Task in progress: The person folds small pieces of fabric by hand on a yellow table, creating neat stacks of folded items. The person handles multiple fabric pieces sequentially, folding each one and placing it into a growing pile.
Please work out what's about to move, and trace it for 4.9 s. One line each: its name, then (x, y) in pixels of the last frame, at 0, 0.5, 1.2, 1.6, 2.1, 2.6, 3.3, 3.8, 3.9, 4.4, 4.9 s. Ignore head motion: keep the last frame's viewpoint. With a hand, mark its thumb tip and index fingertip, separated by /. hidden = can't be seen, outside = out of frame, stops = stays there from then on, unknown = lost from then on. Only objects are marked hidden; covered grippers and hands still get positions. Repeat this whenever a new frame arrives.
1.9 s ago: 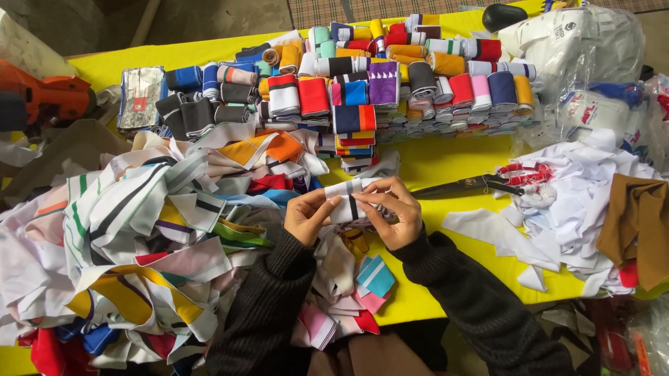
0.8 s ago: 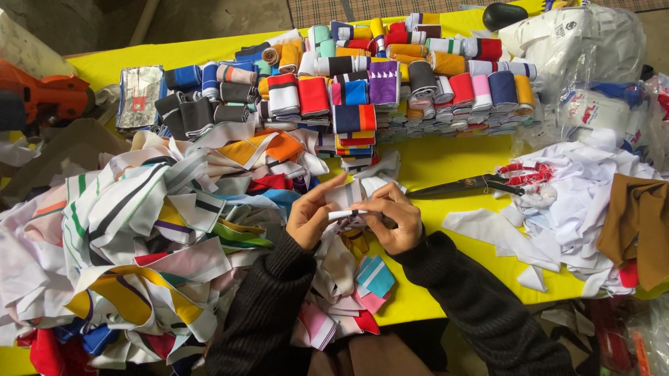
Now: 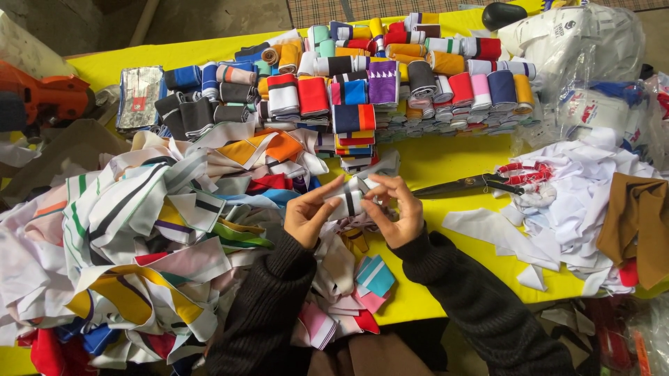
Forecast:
left hand: (341, 199)/(342, 174) (328, 193)/(326, 171) (335, 198)/(331, 174) (334, 197)/(334, 176) (351, 213)/(345, 176) (345, 207)/(341, 175) (337, 198)/(334, 174) (337, 200)/(336, 176) (335, 202)/(337, 178) (345, 210)/(340, 174) (342, 207)/(340, 175)
right hand: (362, 200)/(370, 180) (331, 245)/(348, 178) (356, 210)/(351, 194) (345, 219)/(339, 217) (364, 199)/(359, 194) (362, 200)/(369, 190) (344, 222)/(367, 205) (345, 217)/(342, 218) (347, 221)/(342, 221) (356, 207)/(353, 200) (357, 204)/(361, 197)

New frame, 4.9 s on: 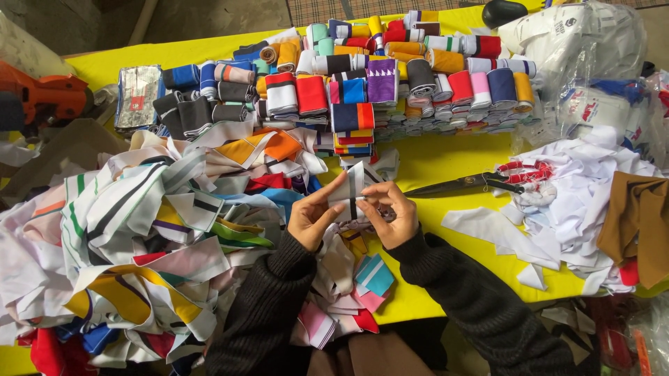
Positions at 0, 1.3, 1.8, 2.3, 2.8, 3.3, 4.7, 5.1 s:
white fabric strip with dark stripe: (346, 201) (324, 195) (332, 198) (342, 206) (351, 197) (345, 195) (341, 207) (348, 197)
left hand: (343, 205)/(341, 173) (312, 185)/(305, 162) (325, 189)/(319, 168) (338, 198)/(334, 174) (347, 204)/(342, 176) (337, 195)/(329, 168) (325, 195)/(337, 171) (346, 205)/(341, 169)
right hand: (358, 201)/(362, 195) (333, 244)/(344, 186) (349, 214)/(348, 196) (353, 215)/(346, 208) (362, 199)/(369, 184) (352, 209)/(365, 164) (359, 208)/(352, 201) (360, 202)/(359, 193)

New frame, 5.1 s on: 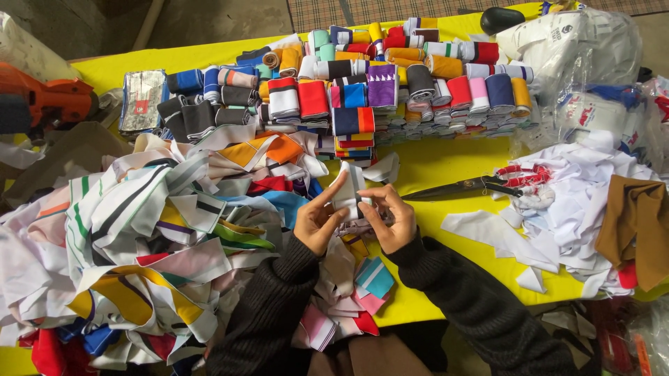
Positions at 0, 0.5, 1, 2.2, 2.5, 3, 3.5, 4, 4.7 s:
white fabric strip with dark stripe: (348, 200) (347, 199) (344, 194) (338, 194) (335, 194) (341, 194) (336, 207) (348, 201) (325, 199)
left hand: (346, 208)/(341, 172) (346, 209)/(339, 178) (340, 206)/(334, 175) (335, 202)/(324, 168) (331, 197)/(321, 168) (345, 206)/(334, 172) (333, 200)/(329, 171) (349, 209)/(345, 177) (310, 199)/(308, 176)
right hand: (360, 204)/(359, 196) (362, 202)/(367, 192) (356, 212)/(348, 208) (345, 216)/(364, 171) (336, 233)/(350, 179) (357, 211)/(343, 204) (351, 225)/(337, 220) (360, 205)/(358, 198) (384, 185)/(385, 173)

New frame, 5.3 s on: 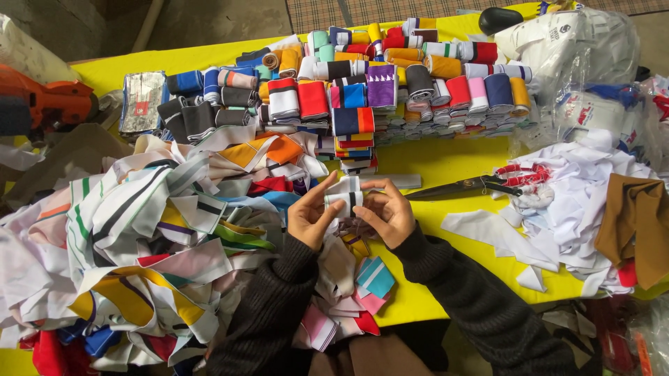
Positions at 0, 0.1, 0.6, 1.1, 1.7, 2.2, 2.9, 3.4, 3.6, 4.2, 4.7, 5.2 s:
right hand: (353, 211)/(359, 186) (356, 209)/(363, 182) (346, 224)/(362, 187) (353, 219)/(344, 217) (357, 209)/(358, 192) (335, 238)/(357, 177) (355, 216)/(345, 213) (357, 217)/(351, 212) (362, 208)/(356, 200) (332, 240)/(356, 180) (350, 217)/(342, 215) (354, 218)/(346, 212)

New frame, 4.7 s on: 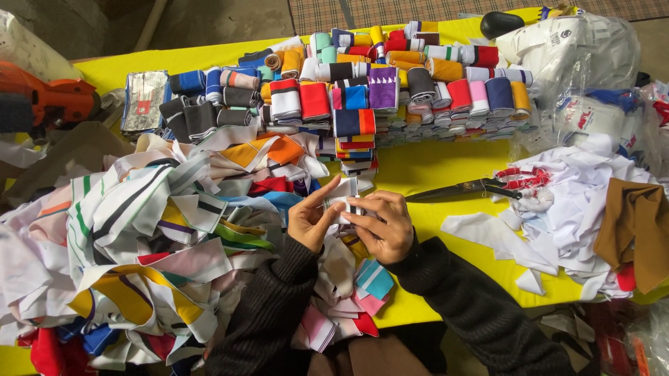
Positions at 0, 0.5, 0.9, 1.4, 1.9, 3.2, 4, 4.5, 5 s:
left hand: (339, 206)/(333, 179) (330, 205)/(334, 176) (347, 210)/(344, 179) (329, 198)/(322, 170) (338, 205)/(329, 175) (351, 214)/(344, 183) (339, 204)/(336, 180) (354, 219)/(346, 184) (348, 214)/(337, 175)
right hand: (352, 219)/(343, 217) (356, 220)/(348, 213) (358, 210)/(357, 196) (330, 246)/(353, 187) (353, 221)/(339, 213) (358, 209)/(370, 193) (357, 215)/(345, 214) (365, 205)/(366, 196) (363, 201)/(355, 194)

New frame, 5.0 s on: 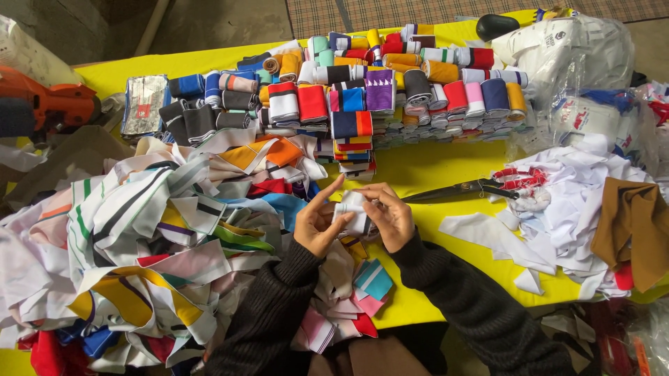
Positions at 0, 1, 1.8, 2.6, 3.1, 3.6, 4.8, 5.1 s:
white fabric strip with dark stripe: (351, 213) (346, 208) (353, 211) (345, 200) (345, 192) (297, 137) (291, 100) (292, 94)
left hand: (349, 215)/(338, 176) (348, 213)/(349, 214) (353, 215)/(337, 177) (342, 204)/(324, 177) (347, 208)/(326, 178) (304, 150)/(274, 132) (283, 124)/(280, 101) (282, 116)/(285, 98)
right hand: (364, 202)/(356, 195) (365, 201)/(362, 215) (364, 207)/(362, 211) (353, 216)/(363, 197) (356, 210)/(356, 203) (355, 211)/(356, 201) (354, 213)/(357, 209) (353, 214)/(357, 210)

